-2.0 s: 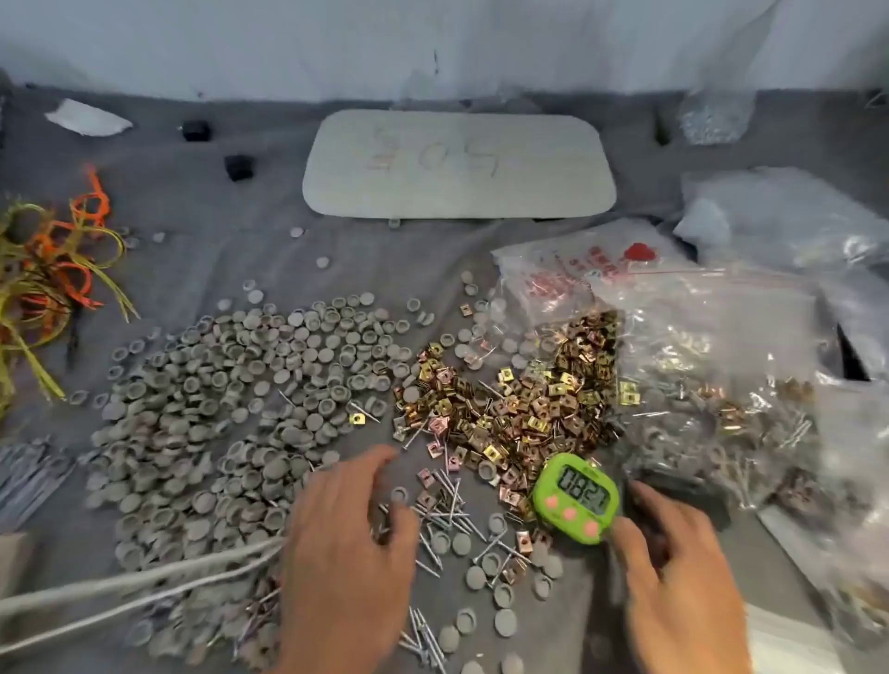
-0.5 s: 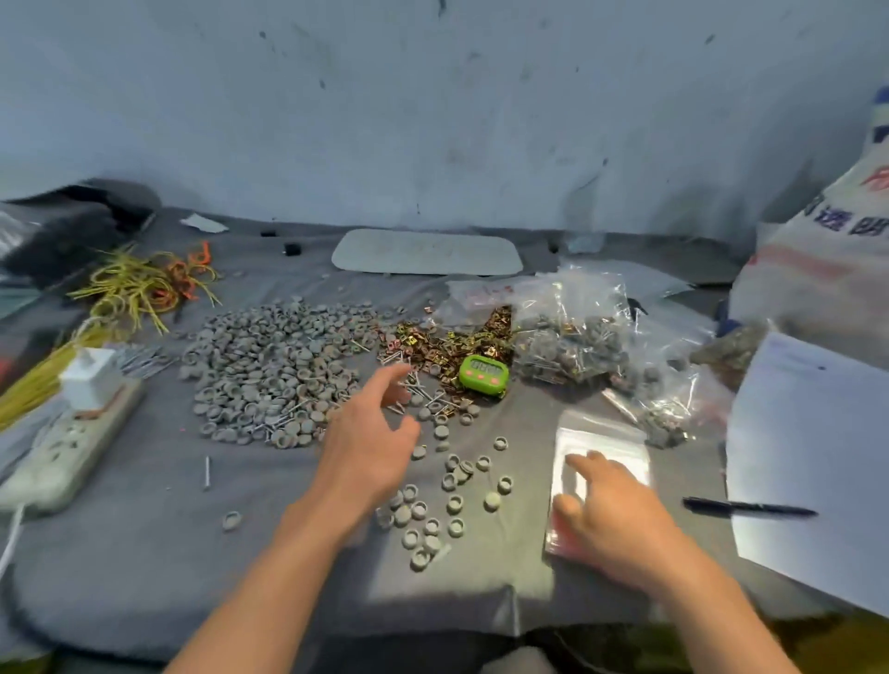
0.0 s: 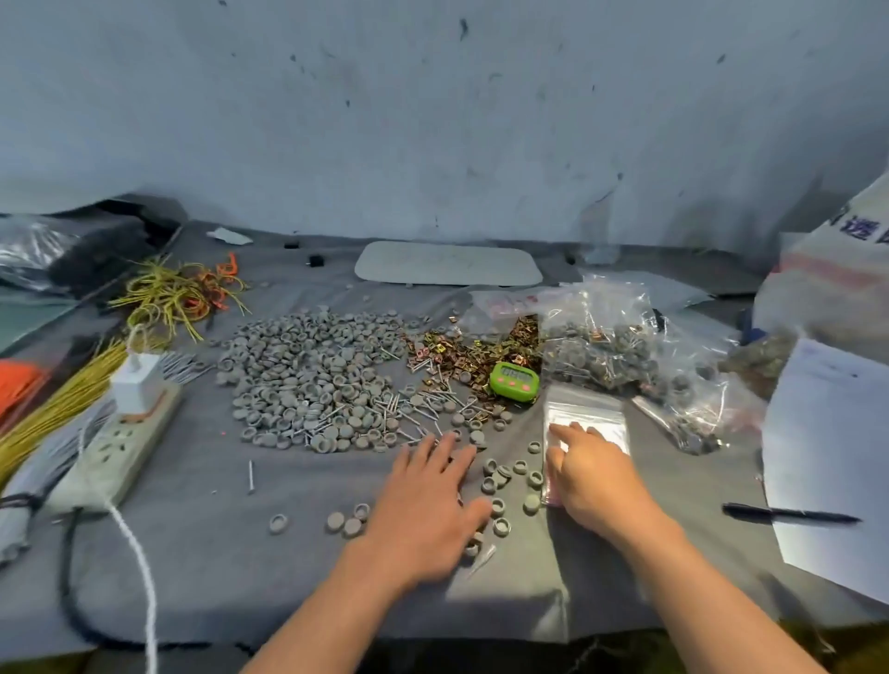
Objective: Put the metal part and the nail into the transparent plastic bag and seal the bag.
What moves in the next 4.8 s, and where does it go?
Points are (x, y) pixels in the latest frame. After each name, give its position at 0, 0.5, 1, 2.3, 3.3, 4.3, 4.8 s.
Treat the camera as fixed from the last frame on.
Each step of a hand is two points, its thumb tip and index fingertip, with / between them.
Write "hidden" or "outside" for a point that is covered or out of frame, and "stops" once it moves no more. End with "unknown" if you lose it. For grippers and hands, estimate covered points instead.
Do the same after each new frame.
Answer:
small clear zip bag: (586, 424) (552, 433) (395, 376) (406, 392) (445, 386) (383, 394) (432, 419)
stack of empty zip bags: (585, 445) (558, 452) (575, 449) stops
left hand: (488, 491)/(473, 429) (439, 426)/(436, 402) (449, 424)/(444, 381) (429, 412)/(428, 419) (437, 395)/(444, 394) (449, 413)/(463, 401) (424, 472)/(439, 372)
right hand: (560, 464)/(559, 459) (568, 389)/(560, 396) (453, 375)/(443, 376) (437, 400)/(424, 422) (445, 407)/(426, 404) (433, 447)/(404, 448) (451, 451)/(404, 390)

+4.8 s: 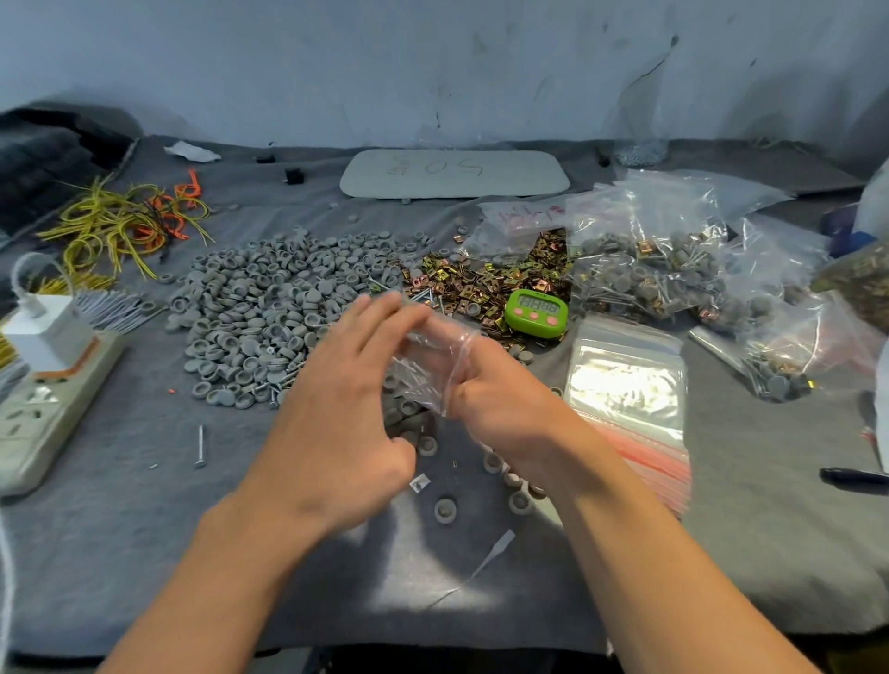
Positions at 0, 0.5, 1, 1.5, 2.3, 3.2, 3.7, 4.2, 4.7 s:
small clear zip bag: (424, 368) (372, 352) (411, 396) (409, 380) (333, 319) (378, 353) (316, 315) (367, 359) (372, 356)
silver nail: hidden hidden hidden hidden hidden hidden hidden (407, 371) (390, 331)
left hand: (413, 439)/(430, 304) (380, 387)/(358, 312) (432, 444)/(422, 311) (425, 420)/(425, 329) (379, 338)/(349, 297) (411, 378)/(388, 322) (363, 339)/(335, 300) (380, 383)/(365, 329) (403, 378)/(380, 333)
right hand: (451, 409)/(385, 330) (515, 334)/(482, 326) (464, 390)/(455, 391) (400, 360)/(391, 353) (449, 406)/(449, 406) (424, 321)/(420, 321) (417, 370)/(408, 373) (409, 369)/(408, 376) (415, 325)/(402, 326)

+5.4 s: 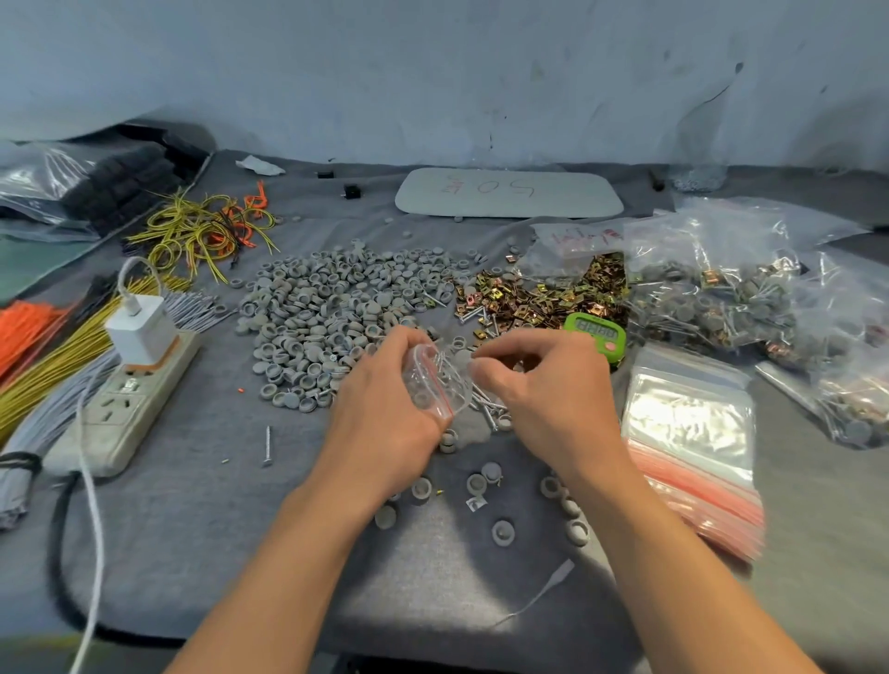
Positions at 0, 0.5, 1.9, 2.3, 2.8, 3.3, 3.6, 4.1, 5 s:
small clear zip bag: (436, 382) (440, 370) (456, 380) (444, 376) (452, 389) (403, 345) (442, 382) (441, 382) (435, 381)
left hand: (454, 401)/(440, 355) (466, 395)/(447, 353) (468, 409)/(459, 369) (465, 401)/(450, 361) (469, 411)/(464, 375) (435, 360)/(412, 341) (443, 405)/(439, 367) (442, 407)/(441, 369) (442, 402)/(433, 371)
right hand: (470, 360)/(471, 363) (501, 347)/(498, 350) (517, 356)/(506, 355) (543, 397)/(541, 393) (463, 379)/(449, 370) (512, 409)/(498, 404) (510, 379)/(501, 386) (528, 413)/(525, 409) (512, 389)/(527, 399)

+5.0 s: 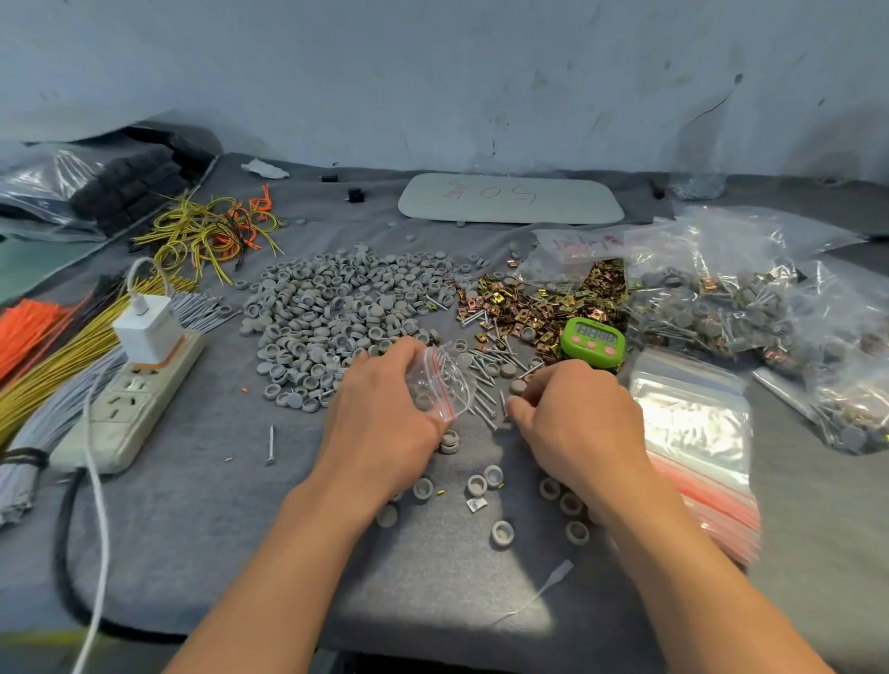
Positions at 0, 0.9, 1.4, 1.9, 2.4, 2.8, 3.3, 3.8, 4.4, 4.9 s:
small clear zip bag: (438, 384) (449, 388) (438, 370) (423, 364) (452, 390) (445, 388) (424, 366) (448, 391) (386, 338) (436, 386)
silver nail: hidden hidden (480, 418) (494, 403) (470, 386) (438, 395) hidden hidden hidden hidden
silver nail: hidden hidden hidden hidden hidden (509, 409) (499, 400) (449, 393) hidden hidden
left hand: (444, 404)/(435, 374) (451, 403)/(444, 372) (466, 387)/(448, 369) (439, 380)/(430, 350) (456, 409)/(448, 373) (466, 405)/(447, 376) (453, 392)/(431, 364) (459, 402)/(454, 367) (425, 355)/(396, 329) (442, 398)/(433, 354)
right hand: (513, 392)/(528, 402) (511, 372)/(511, 382) (507, 348)/(498, 359) (492, 401)/(503, 409) (491, 392)/(488, 390) (487, 374)/(482, 378) (502, 401)/(513, 404) (471, 390)/(468, 391) (497, 394)/(505, 397) (524, 394)/(514, 394)

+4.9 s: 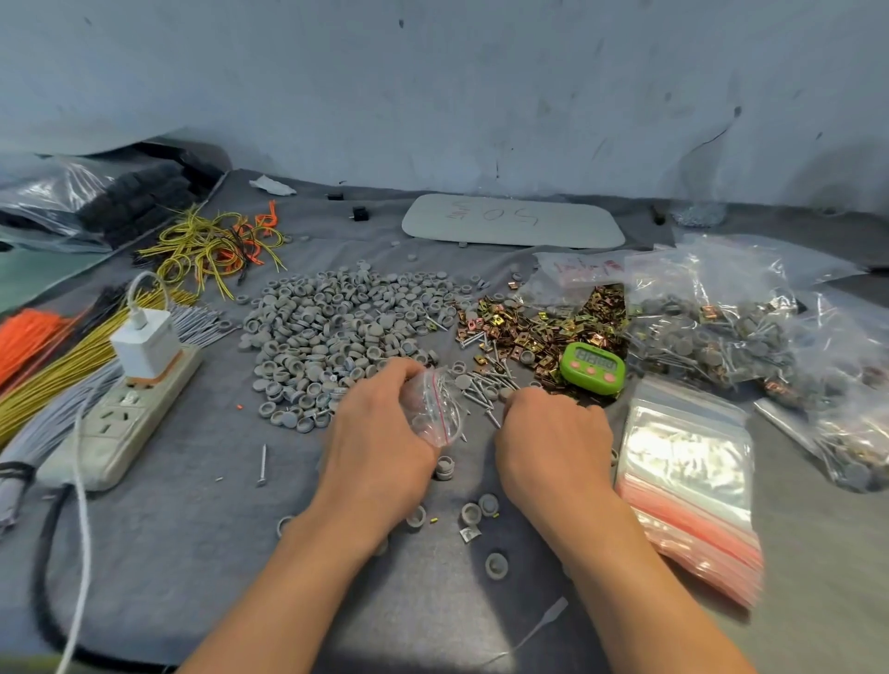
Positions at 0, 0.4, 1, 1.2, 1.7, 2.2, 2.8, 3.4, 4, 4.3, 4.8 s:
small clear zip bag: (432, 409) (443, 416) (453, 418) (445, 416) (413, 392) (436, 411) (426, 403) (431, 405) (433, 403) (443, 412) (433, 386)
silver nail: (493, 420) (489, 423) (450, 423) (443, 422) hidden hidden hidden hidden hidden hidden hidden
silver nail: hidden hidden hidden hidden (457, 430) (433, 412) hidden hidden hidden hidden hidden
silver nail: hidden hidden hidden hidden hidden hidden (479, 402) (483, 406) (497, 382) (444, 404) hidden
left hand: (438, 421)/(431, 376) (450, 429)/(442, 374) (463, 445)/(461, 365) (459, 439)/(455, 369) (442, 415)/(420, 361) (452, 423)/(445, 371) (442, 419)/(427, 373) (445, 424)/(427, 373) (453, 417)/(429, 369) (472, 426)/(448, 382) (448, 408)/(418, 363)
right hand: (522, 419)/(512, 419) (521, 420)/(518, 426) (477, 430)/(478, 442) (470, 403)/(457, 414) (475, 427)/(467, 428) (454, 411)/(453, 424) (489, 394)/(488, 401) (510, 391)/(496, 396) (492, 372)/(495, 391) (445, 414)/(453, 433) (544, 351)/(546, 316)

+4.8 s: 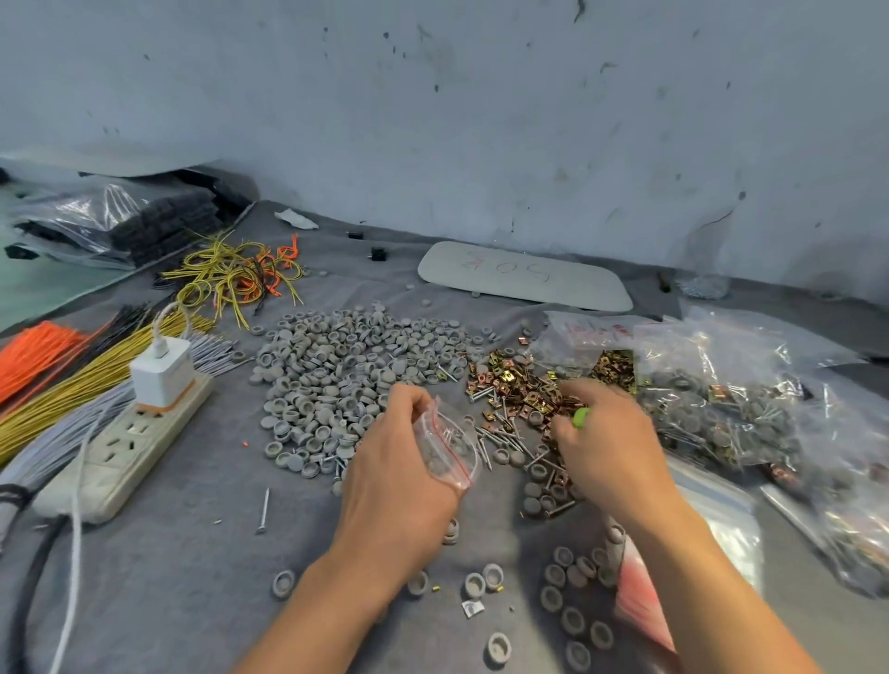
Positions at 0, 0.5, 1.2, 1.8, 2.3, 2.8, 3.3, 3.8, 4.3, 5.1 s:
small clear zip bag: (446, 445) (434, 419) (440, 425) (453, 444) (457, 462) (468, 475) (482, 499) (488, 495) (512, 522) (507, 520)
green digital timer: (583, 420) (583, 420) (583, 420) (603, 494) (649, 501) stops
small square brass clip: hidden hidden hidden hidden hidden (565, 491) (521, 491) (523, 480) (534, 479) (530, 490)
left hand: (458, 468)/(435, 421) (449, 439)/(422, 396) (451, 453)/(432, 404) (459, 469)/(442, 416) (453, 500)/(448, 437) (472, 528)/(471, 420) (526, 511)/(538, 469) (523, 489)/(528, 464) (517, 476)/(540, 470) (526, 497)/(543, 488)
right hand: (556, 415)/(558, 379) (503, 390)/(520, 360) (579, 393)/(596, 402) (588, 440)/(535, 405) (557, 489)/(515, 446) (562, 498)/(545, 495) (524, 500)/(517, 490) (522, 501)/(526, 490) (530, 493)/(531, 468) (530, 489)/(529, 493)

